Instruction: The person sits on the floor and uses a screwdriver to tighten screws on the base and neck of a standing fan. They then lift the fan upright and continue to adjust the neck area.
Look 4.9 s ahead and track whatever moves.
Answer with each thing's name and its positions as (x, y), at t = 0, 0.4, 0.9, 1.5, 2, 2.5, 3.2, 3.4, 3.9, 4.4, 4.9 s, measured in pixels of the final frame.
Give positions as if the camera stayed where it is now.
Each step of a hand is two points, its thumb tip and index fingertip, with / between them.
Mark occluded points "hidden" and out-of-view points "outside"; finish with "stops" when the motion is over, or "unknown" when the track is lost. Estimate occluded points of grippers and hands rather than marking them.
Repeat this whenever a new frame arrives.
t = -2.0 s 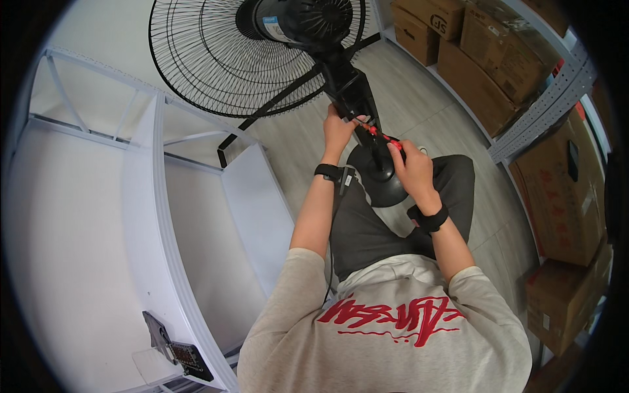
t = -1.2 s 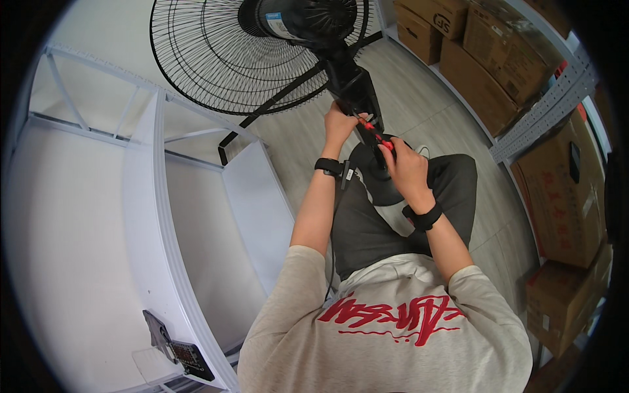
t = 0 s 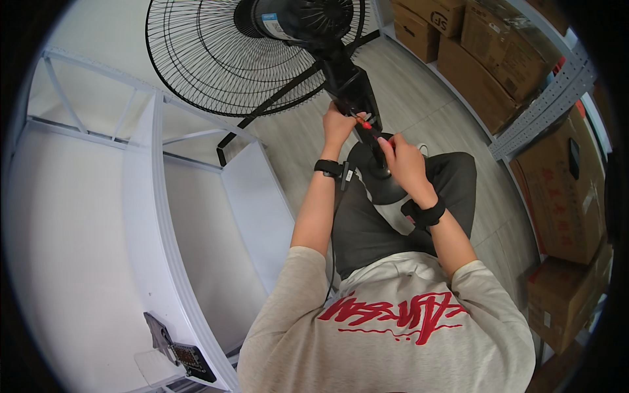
black standing fan: (336, 65) (336, 64) (336, 66) (338, 65) (336, 66) (336, 66) (335, 65) (335, 66) (333, 62) (343, 57) (350, 52)
red and black screwdriver: (372, 131) (373, 131) (385, 133) (392, 110) (391, 107) (391, 109) (392, 110) (392, 110) (387, 151) (378, 147) (379, 147)
left hand: (365, 113)/(347, 103) (364, 114)/(346, 105) (364, 114)/(345, 104) (365, 111)/(343, 99) (364, 112)/(343, 100) (363, 111)/(344, 100) (363, 112)/(344, 101) (365, 120)/(345, 103) (363, 134)/(345, 120) (358, 138)/(352, 129) (361, 135)/(361, 134)
right hand: (380, 142)/(392, 144) (378, 144)/(391, 146) (396, 143)/(407, 148) (403, 124)/(413, 129) (402, 123)/(410, 119) (401, 127)/(408, 121) (401, 121)/(405, 125) (402, 123)/(408, 123) (395, 163)/(400, 159) (384, 159)/(391, 154) (384, 160)/(389, 152)

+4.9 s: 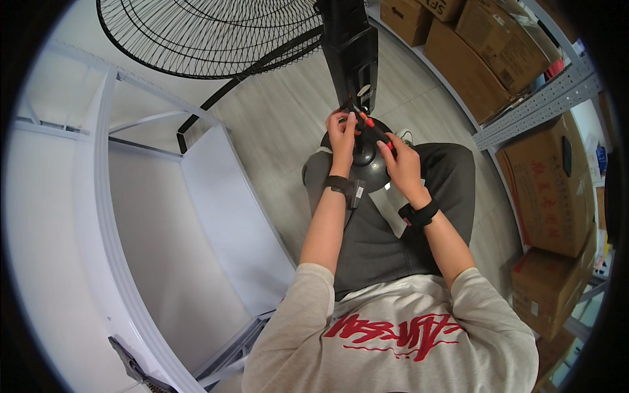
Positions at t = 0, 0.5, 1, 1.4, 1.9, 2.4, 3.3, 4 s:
black standing fan: (344, 18) (344, 20) (343, 21) (340, 21) (336, 22) (336, 24) stops
red and black screwdriver: (374, 128) (374, 127) (374, 126) (373, 127) (373, 127) (400, 117) (392, 110) (395, 111)
right hand: (380, 144)/(386, 134) (381, 145)/(387, 132) (380, 139)/(387, 133) (381, 137)/(375, 144) (382, 137)/(383, 142) (408, 130)/(411, 129) (399, 126)/(405, 121) (402, 118)/(398, 124)

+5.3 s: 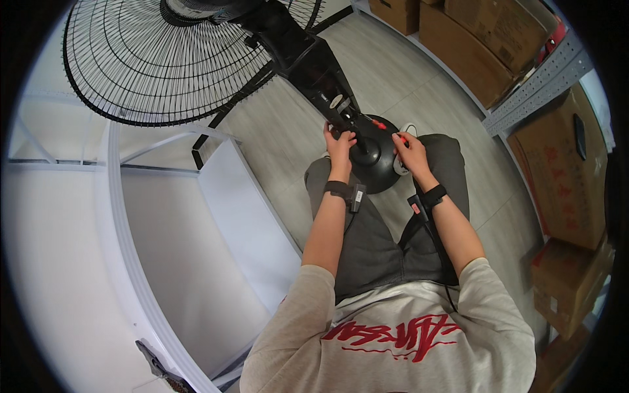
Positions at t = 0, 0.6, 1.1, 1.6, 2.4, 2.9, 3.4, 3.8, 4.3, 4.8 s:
red and black screwdriver: (387, 130) (381, 129) (378, 127) (376, 130) (377, 130) (377, 130) (381, 135) (371, 148) (362, 148) (361, 149)
left hand: (348, 131)/(328, 120) (348, 132)/(328, 120) (348, 133)/(328, 121) (347, 133)/(327, 120) (347, 133)/(326, 121) (348, 139)/(326, 121) (345, 139)/(326, 120) (349, 136)/(327, 121) (345, 134)/(329, 126) (347, 135)/(339, 128)
right hand: (393, 135)/(393, 136) (387, 137)/(391, 131) (386, 137)/(390, 128) (381, 141)/(386, 133) (384, 132)/(388, 138) (386, 130)/(386, 146) (388, 140)/(389, 150) (379, 153)/(381, 164) (367, 158)/(372, 161) (362, 159)/(369, 159)

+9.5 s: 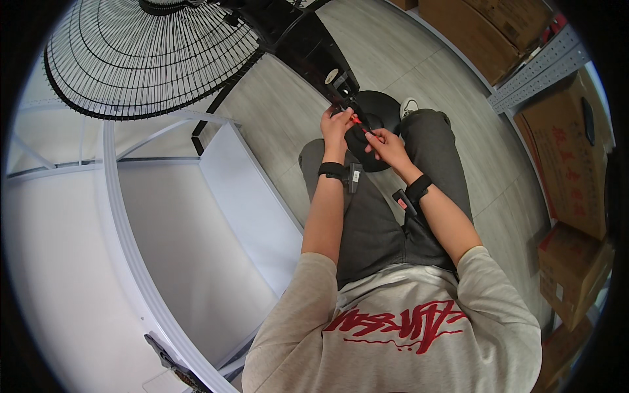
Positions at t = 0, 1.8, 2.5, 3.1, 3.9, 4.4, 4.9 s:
black standing fan: (274, 18) (278, 18) (287, 3) (289, 2) (304, 31) outside (313, 8)
red and black screwdriver: (362, 125) (365, 123) (325, 135) (279, 116) (188, 40) outside hidden
left hand: (350, 108)/(335, 105) (349, 110)/(340, 105) (311, 109)/(314, 110) (253, 74)/(262, 69) (201, 13)/(181, 4) outside unknown
right hand: (366, 134)/(367, 134) (372, 131)/(371, 135) (367, 104)/(371, 100) (328, 63)/(345, 38) (293, 63)/(328, 10) (323, 41)/outside (308, 12)/outside

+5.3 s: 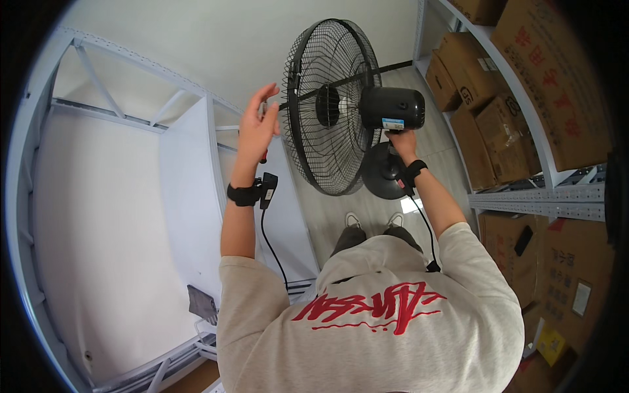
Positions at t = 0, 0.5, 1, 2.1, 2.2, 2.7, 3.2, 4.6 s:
black standing fan: (388, 132) (389, 137) (367, 136) (375, 117) (379, 119) (394, 119) (387, 126) (388, 140)
red and black screwdriver: (263, 138) (248, 135) (247, 146) (264, 128) (270, 133) (301, 140) (305, 146) (447, 155)
left hand: (278, 106)/(273, 85) (258, 124)/(264, 97) (271, 151)/(261, 110) (336, 136)/(320, 86) (349, 138)/(331, 88) (383, 147)/(368, 97) (367, 143)/(367, 110) (399, 156)/(395, 117)
right hand: (386, 133)/(392, 125) (389, 139)/(392, 128) (373, 134)/(368, 121) (385, 119)/(374, 110) (390, 119)/(379, 109) (429, 116)/(423, 103) (472, 109)/(472, 93) (453, 176)/(462, 166)

